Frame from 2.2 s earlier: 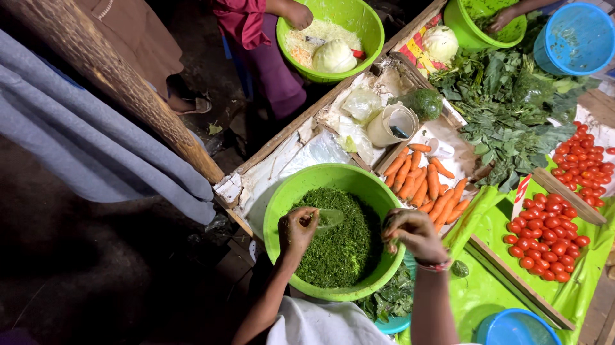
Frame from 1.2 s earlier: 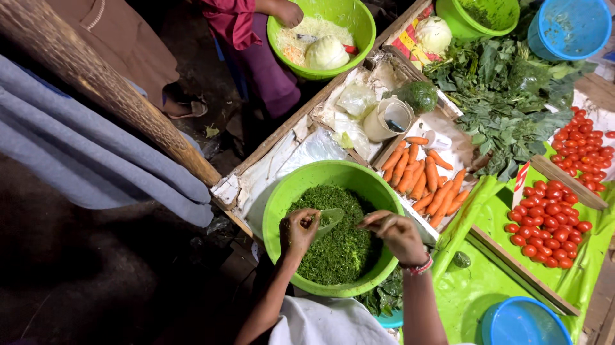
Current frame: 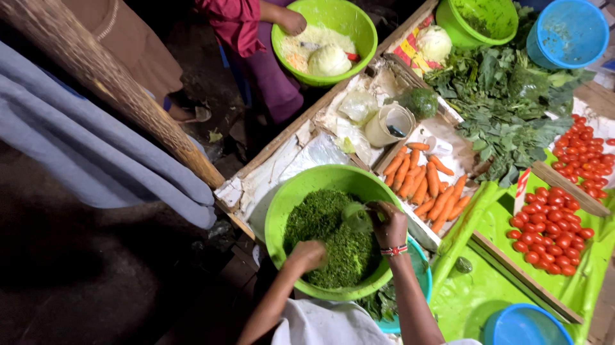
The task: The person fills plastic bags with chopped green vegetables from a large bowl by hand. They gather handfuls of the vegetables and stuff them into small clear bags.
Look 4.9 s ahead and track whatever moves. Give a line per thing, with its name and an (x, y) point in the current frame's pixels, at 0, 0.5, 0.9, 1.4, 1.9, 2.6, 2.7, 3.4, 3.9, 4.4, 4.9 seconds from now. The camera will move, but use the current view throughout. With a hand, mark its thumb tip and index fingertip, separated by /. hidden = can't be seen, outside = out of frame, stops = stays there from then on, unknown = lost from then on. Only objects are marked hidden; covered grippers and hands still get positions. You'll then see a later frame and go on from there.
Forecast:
clear plastic bag of chopped greens: (357, 218) (352, 234) (341, 213) (334, 214) (328, 221) (331, 218) (331, 212) (323, 216) (330, 216) (338, 232) (333, 228)
left hand: (335, 266)/(326, 256) (348, 222)/(345, 220) (329, 214)/(326, 216) (322, 215)/(318, 218) (324, 223)/(320, 220) (319, 212)/(316, 216) (317, 213)/(313, 217) (318, 220)/(317, 222) (318, 216)/(312, 219) (326, 228)/(324, 227) (329, 233)/(310, 216)
right hand: (370, 209)/(371, 203) (357, 223)/(358, 215) (379, 240)/(376, 240) (350, 232)/(350, 218) (326, 215)/(323, 207) (348, 239)/(347, 234) (351, 237)/(349, 227) (370, 231)/(367, 221) (361, 240)/(361, 210) (347, 226)/(349, 208) (336, 218)/(337, 220)

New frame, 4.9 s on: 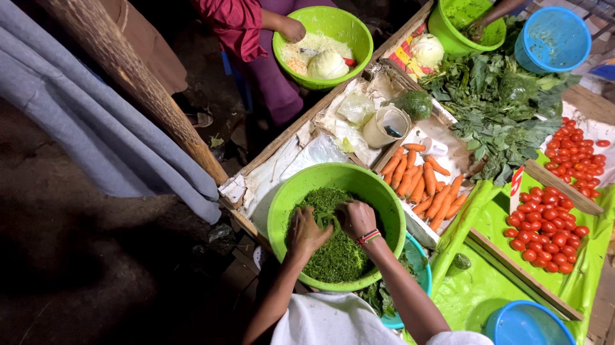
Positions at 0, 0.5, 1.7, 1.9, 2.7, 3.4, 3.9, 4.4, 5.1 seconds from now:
clear plastic bag of chopped greens: (333, 219) (335, 226) (342, 114) (385, 85) (376, 108) (349, 118) (353, 97) (357, 114) (376, 240)
left hand: (330, 225)/(311, 209) (322, 216)/(327, 221) (325, 142)/(322, 152) (331, 153)/(326, 162) (334, 166)/(330, 173) (335, 170)/(330, 174) (334, 172)/(330, 178) (333, 176)/(328, 184) (341, 176)/(347, 177)
right hand: (336, 210)/(337, 212) (350, 208)/(350, 207) (371, 144)/(365, 144) (376, 156)/(373, 154) (377, 165)/(379, 163) (381, 173)/(381, 165) (376, 173)/(376, 171) (374, 173)/(375, 173) (377, 170)/(369, 164)

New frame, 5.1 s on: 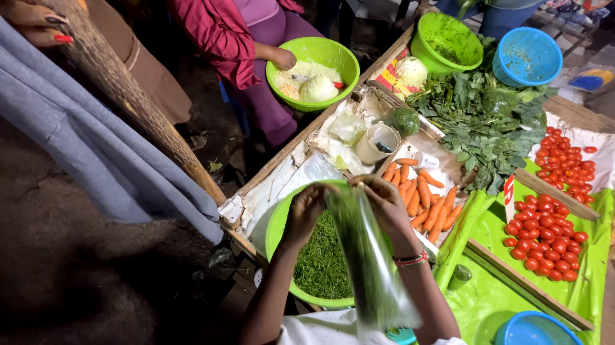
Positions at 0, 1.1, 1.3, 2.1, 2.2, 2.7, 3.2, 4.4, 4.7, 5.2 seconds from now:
clear plastic bag of chopped greens: (367, 257) (332, 224) (330, 239) (338, 244) (337, 242) (335, 239) (334, 238) (318, 239) (329, 245) (321, 245)
left hand: (330, 196)/(336, 197) (328, 215)/(329, 214) (329, 220)/(331, 219) (333, 237)/(329, 227) (339, 234)/(333, 221) (330, 229)/(329, 225) (318, 228)/(320, 227) (309, 221)/(307, 221) (316, 227)/(313, 227) (314, 231)/(311, 229)
right hand: (364, 189)/(356, 183) (344, 225)/(343, 209) (341, 227)/(339, 216) (341, 226)/(339, 219) (341, 225)/(340, 218) (351, 225)/(348, 217) (353, 225)/(350, 221) (327, 237)/(327, 229) (331, 237)/(329, 228) (332, 252)/(328, 241)

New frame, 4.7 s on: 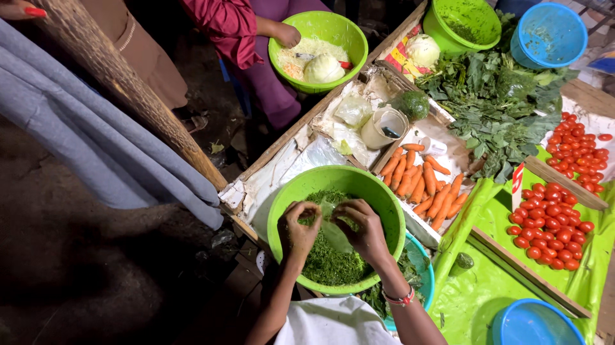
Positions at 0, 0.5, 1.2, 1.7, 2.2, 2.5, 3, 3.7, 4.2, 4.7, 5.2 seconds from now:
clear plastic bag of chopped greens: (332, 230) (324, 230) (326, 227) (318, 223) (331, 226) (324, 233) (354, 207) (355, 217) (351, 213) (344, 211) (344, 223)
left hand: (319, 211)/(317, 210) (317, 216)/(315, 213) (323, 212)/(320, 209) (310, 212)/(306, 209) (322, 217)/(318, 214) (319, 215)/(317, 211) (337, 249)/(337, 241) (343, 210)/(348, 216) (337, 208)/(339, 212) (327, 202)/(322, 210) (329, 200)/(327, 207)
right hand: (335, 222)/(334, 213) (336, 237)/(332, 226) (331, 241)/(328, 219) (391, 223)/(389, 217) (337, 216)/(339, 200) (331, 217)/(330, 209) (368, 202)/(364, 197) (368, 209)/(368, 210) (367, 207)/(366, 212) (363, 201)/(368, 209) (366, 205)/(362, 215)

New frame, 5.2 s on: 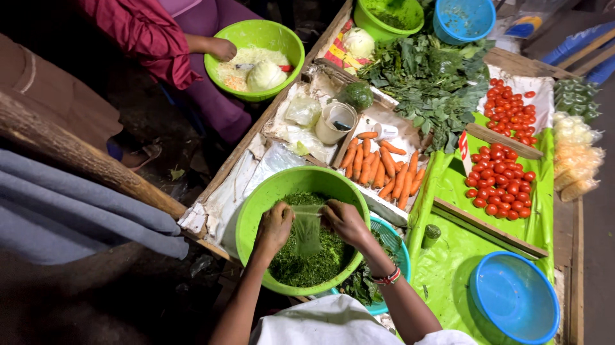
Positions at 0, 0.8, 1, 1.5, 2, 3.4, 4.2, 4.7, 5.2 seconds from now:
clear plastic bag of chopped greens: (307, 230) (317, 228) (289, 73) (342, 133) (338, 233) (325, 232) (306, 144) (297, 144) (337, 211)
left hand: (289, 210)/(289, 218) (277, 171)/(276, 172) (282, 173)/(280, 176) (289, 174)/(289, 179) (288, 175)/(286, 181) (293, 185)/(291, 191) (298, 186)/(298, 198) (293, 182)/(303, 177) (331, 200)/(326, 184)
right hand: (324, 208)/(323, 219) (322, 166)/(321, 163) (330, 164)/(328, 162) (331, 164)/(328, 162) (329, 166)/(328, 163) (332, 180)/(331, 176) (338, 175)/(335, 177) (339, 176)/(333, 169) (337, 191)/(335, 180)

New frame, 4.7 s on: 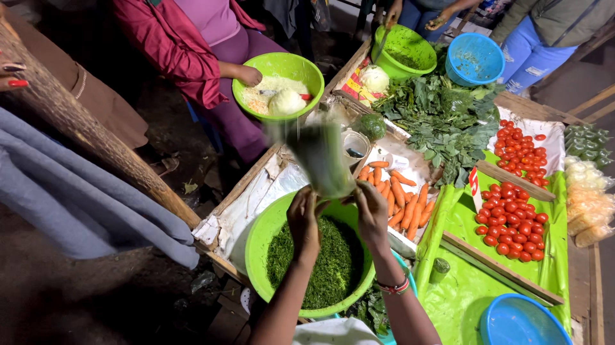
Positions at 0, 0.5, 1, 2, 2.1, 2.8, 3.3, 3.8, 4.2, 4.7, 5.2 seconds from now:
clear plastic bag of chopped greens: (319, 158) (352, 223) (335, 232) (324, 271) (318, 270) (318, 251) (323, 249) (322, 251) (315, 259) (315, 263) (313, 256)
left hand: (312, 193)/(322, 190) (346, 212)/(344, 197) (325, 218)/(327, 213) (326, 251)/(327, 247) (329, 258)/(330, 256) (312, 232)/(314, 229) (318, 228)/(319, 224) (304, 232)/(307, 227) (304, 247)/(305, 245) (292, 246)/(296, 247) (300, 247)/(296, 247)
right hand: (356, 191)/(351, 185) (353, 204)/(353, 193) (353, 227)/(345, 216) (338, 244)/(334, 240) (334, 248)/(330, 245) (312, 285)/(337, 215) (313, 261)/(323, 223) (316, 271)/(324, 229) (311, 272)/(320, 230) (325, 243)/(323, 243) (323, 245)/(322, 244)

